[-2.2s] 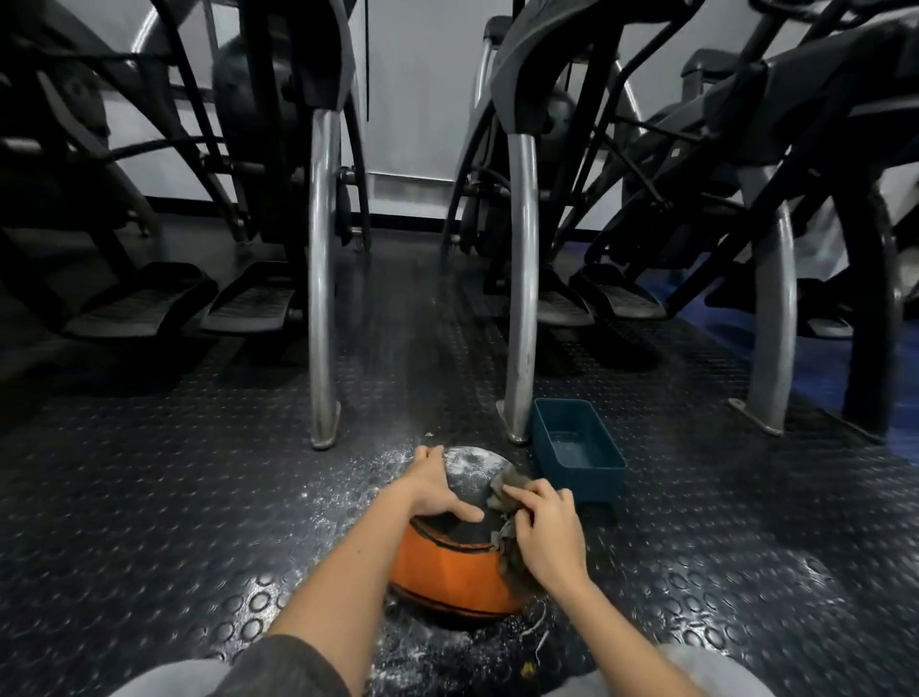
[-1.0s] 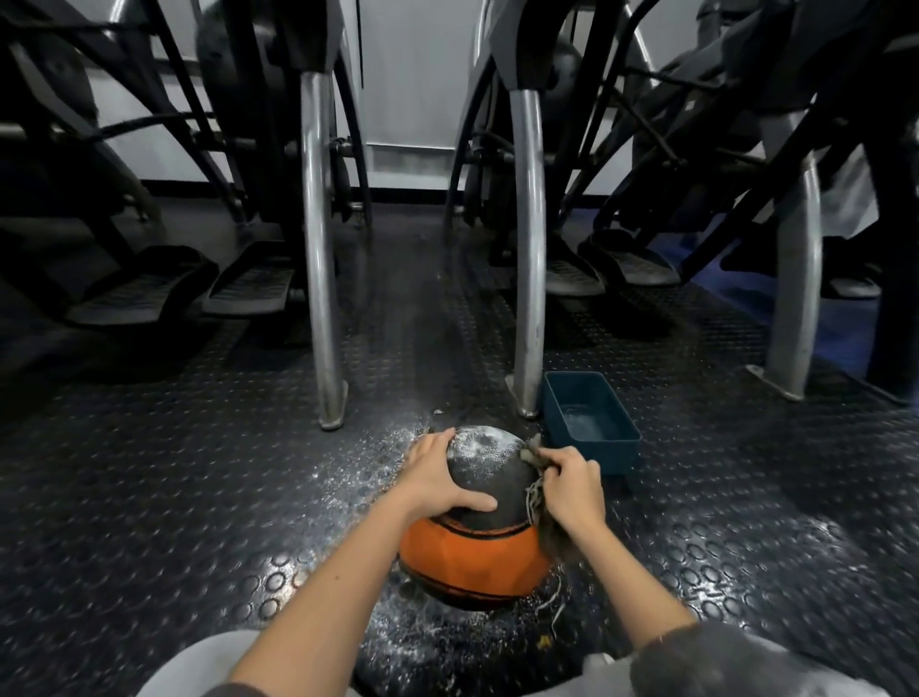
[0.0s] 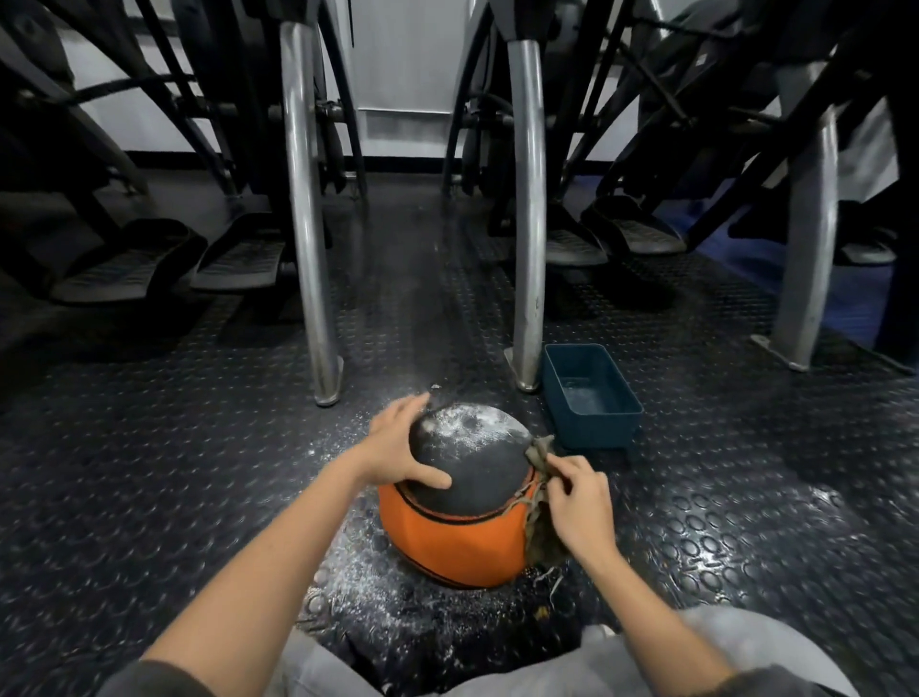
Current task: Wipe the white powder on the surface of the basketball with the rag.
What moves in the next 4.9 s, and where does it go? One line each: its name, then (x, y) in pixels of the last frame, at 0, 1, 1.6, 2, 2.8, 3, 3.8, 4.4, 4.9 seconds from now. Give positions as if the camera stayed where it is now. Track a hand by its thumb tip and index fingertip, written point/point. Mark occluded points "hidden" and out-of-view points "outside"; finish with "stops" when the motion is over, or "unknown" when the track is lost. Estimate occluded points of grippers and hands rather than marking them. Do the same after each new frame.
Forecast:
frayed gray-brown rag: (540, 503) (535, 516) (505, 484) (517, 517) (558, 517) (523, 470) (541, 460) (544, 508) (532, 490)
left hand: (453, 477)/(429, 395) (461, 461)/(415, 407) (480, 460)/(425, 404) (480, 459)/(428, 402) (485, 463)/(425, 408) (479, 463)/(425, 408) (477, 461)/(422, 407) (479, 450)/(423, 401) (483, 450)/(423, 402)
right hand: (558, 472)/(548, 447) (554, 485)/(550, 468) (514, 476)/(501, 457) (541, 473)/(537, 457) (592, 488)/(577, 456) (550, 470)/(524, 438) (556, 465)/(542, 424) (565, 498)/(549, 460) (556, 483)/(534, 444)

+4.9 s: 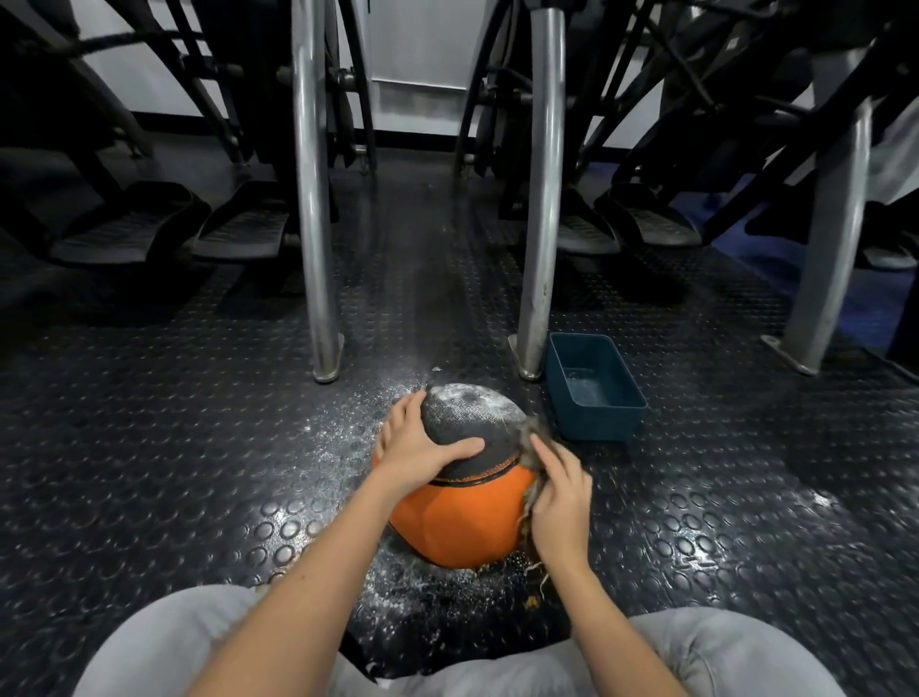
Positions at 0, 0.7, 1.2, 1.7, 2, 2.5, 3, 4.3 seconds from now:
frayed gray-brown rag: (530, 480) (538, 504) (540, 520) (540, 535) (558, 507) (534, 494) (532, 509) (530, 495)
left hand: (482, 437)/(423, 384) (484, 455)/(429, 391) (469, 446)/(432, 392) (397, 436)/(391, 438) (399, 433)/(400, 449) (413, 414)/(385, 382) (469, 452)/(433, 388) (465, 458)/(427, 393)
right hand: (555, 474)/(534, 434) (564, 484)/(555, 455) (564, 496)/(558, 469) (546, 488)/(531, 475) (570, 480)/(562, 455) (554, 472)/(542, 443) (561, 475)/(556, 450) (550, 472)/(539, 441)

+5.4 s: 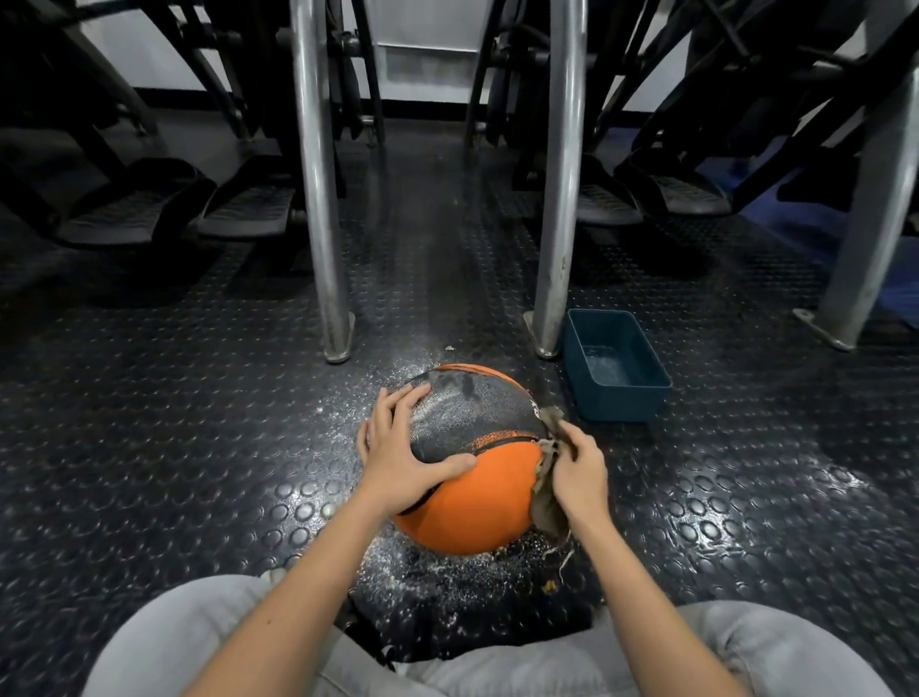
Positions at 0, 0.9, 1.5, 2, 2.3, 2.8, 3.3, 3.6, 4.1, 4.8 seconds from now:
frayed gray-brown rag: (547, 474) (550, 457) (559, 463) (546, 454) (524, 466) (536, 476) (543, 478) (511, 503) (532, 463) (495, 474)
left hand: (475, 458)/(434, 384) (501, 459)/(463, 377) (499, 456)/(458, 376) (506, 452)/(466, 374) (498, 458)/(455, 375) (495, 450)/(452, 371) (476, 441)/(450, 369) (449, 396)/(442, 374) (452, 402)/(418, 377) (452, 389)/(421, 371)
right hand: (568, 446)/(557, 422) (570, 424)/(548, 401) (573, 429)/(556, 413) (570, 421)/(555, 402) (548, 434)/(540, 413) (567, 446)/(561, 428) (571, 451)/(563, 429) (531, 487)/(533, 471) (550, 429)/(541, 409) (512, 471)/(495, 444)

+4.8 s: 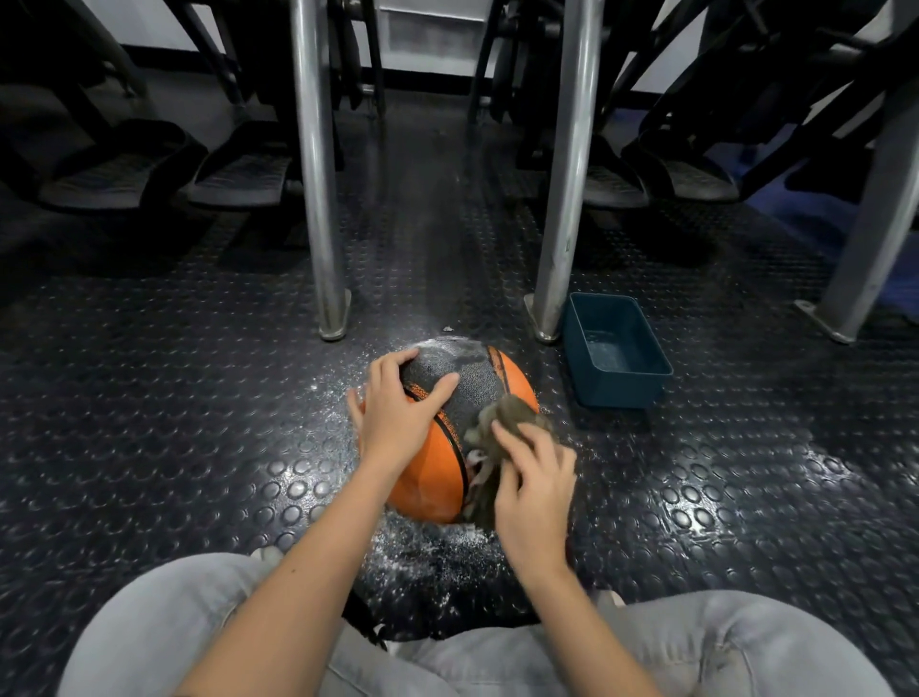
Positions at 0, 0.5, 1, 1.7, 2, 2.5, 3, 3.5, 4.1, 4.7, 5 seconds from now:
orange and black ball: (455, 431) (453, 429) (459, 427) (451, 422) (449, 422) (450, 425) (451, 435) (460, 444) (443, 447) (444, 441) (447, 439)
frayed gray-brown rag: (492, 457) (491, 455) (502, 450) (489, 456) (499, 462) (516, 473) (537, 435) (548, 434) (470, 493) (480, 469) (498, 458)
left hand: (451, 369)/(419, 350) (458, 363)/(424, 344) (480, 361)/(444, 337) (443, 354)/(411, 341) (442, 355)/(407, 343) (438, 363)/(406, 346) (449, 394)/(421, 356) (467, 419)/(441, 363) (429, 398)/(413, 361) (436, 390)/(404, 356) (431, 389)/(402, 353)
right hand: (511, 454)/(494, 427) (509, 454)/(487, 428) (524, 449)/(500, 424) (515, 455)/(497, 426) (522, 446)/(517, 421) (540, 447)/(541, 424) (548, 405)/(533, 381) (554, 398)/(540, 380) (493, 463)/(487, 437) (512, 422)/(502, 402) (523, 415)/(516, 394)

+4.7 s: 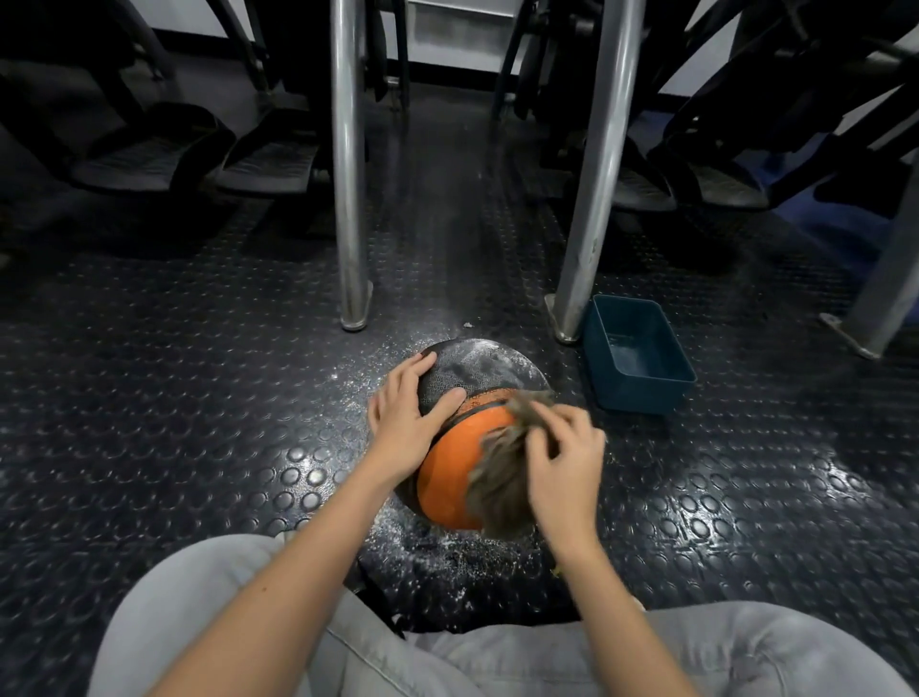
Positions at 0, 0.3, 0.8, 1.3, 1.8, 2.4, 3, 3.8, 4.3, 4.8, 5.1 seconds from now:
orange and black ball: (471, 435) (473, 434) (473, 427) (475, 407) (477, 404) (488, 400) (486, 399) (483, 395) (482, 393) (490, 387) (488, 386)
frayed gray-brown rag: (505, 466) (523, 456) (557, 457) (481, 454) (489, 460) (514, 446) (501, 446) (502, 442) (551, 426) (552, 427) (533, 416)
left hand: (466, 385)/(433, 349) (460, 383)/(431, 346) (467, 413)/(436, 347) (481, 388)/(430, 337) (485, 385)/(431, 334) (520, 381)/(462, 326) (508, 384)/(454, 327) (507, 376)/(452, 323) (502, 411)/(467, 333) (530, 398)/(504, 332) (520, 399)/(496, 333)
right hand: (540, 420)/(530, 400) (551, 415)/(543, 393) (570, 433)/(561, 405) (490, 459)/(486, 427) (507, 460)/(504, 436) (545, 443)/(539, 418) (526, 447)/(517, 424) (525, 449)/(512, 426) (570, 402)/(569, 384) (573, 412)/(571, 388) (560, 395)/(556, 372)

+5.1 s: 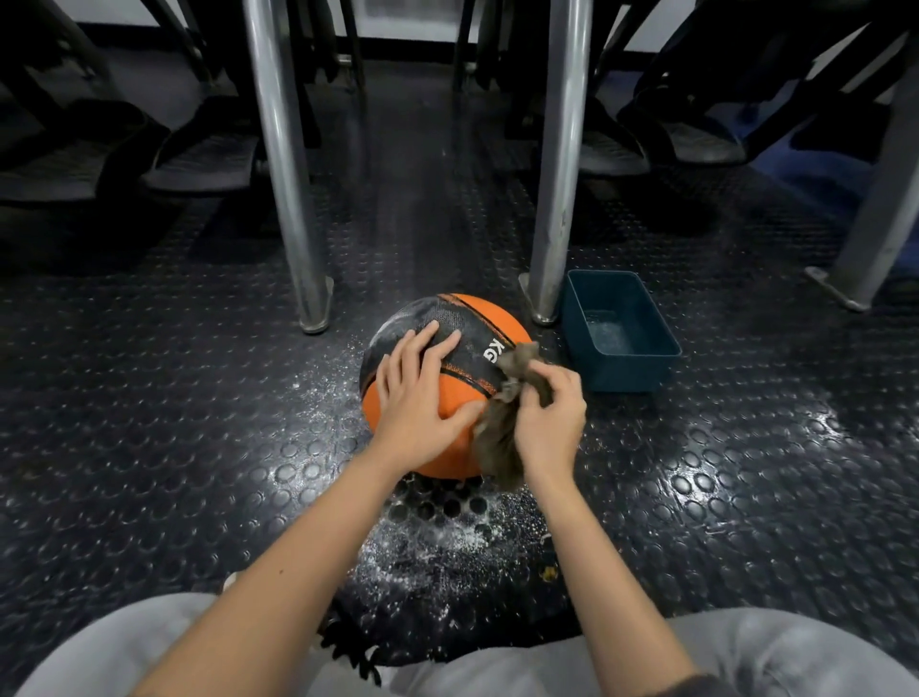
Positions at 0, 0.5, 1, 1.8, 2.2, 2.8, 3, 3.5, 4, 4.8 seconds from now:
orange and black ball: (451, 387) (447, 385) (449, 385) (461, 389) (460, 396) (459, 392) (456, 395) (450, 410) (451, 410) (444, 414)
frayed gray-brown rag: (505, 414) (485, 417) (488, 431) (546, 414) (489, 378) (533, 371) (539, 362) (561, 399) (513, 444) (535, 437)
left hand: (485, 400)/(455, 327) (476, 395)/(442, 324) (479, 397)/(443, 324) (499, 414)/(476, 337) (495, 432)/(462, 337) (499, 422)/(465, 336) (488, 428)/(458, 349) (470, 382)/(444, 336) (446, 377)/(429, 331) (428, 401)/(405, 345)
right hand: (533, 388)/(526, 364) (515, 396)/(505, 371) (520, 403)/(521, 381) (562, 394)/(559, 368) (510, 375)/(493, 351) (538, 327)/(524, 310) (533, 327)/(517, 316) (587, 343)/(578, 312) (544, 432)/(531, 390) (558, 408)/(552, 377)

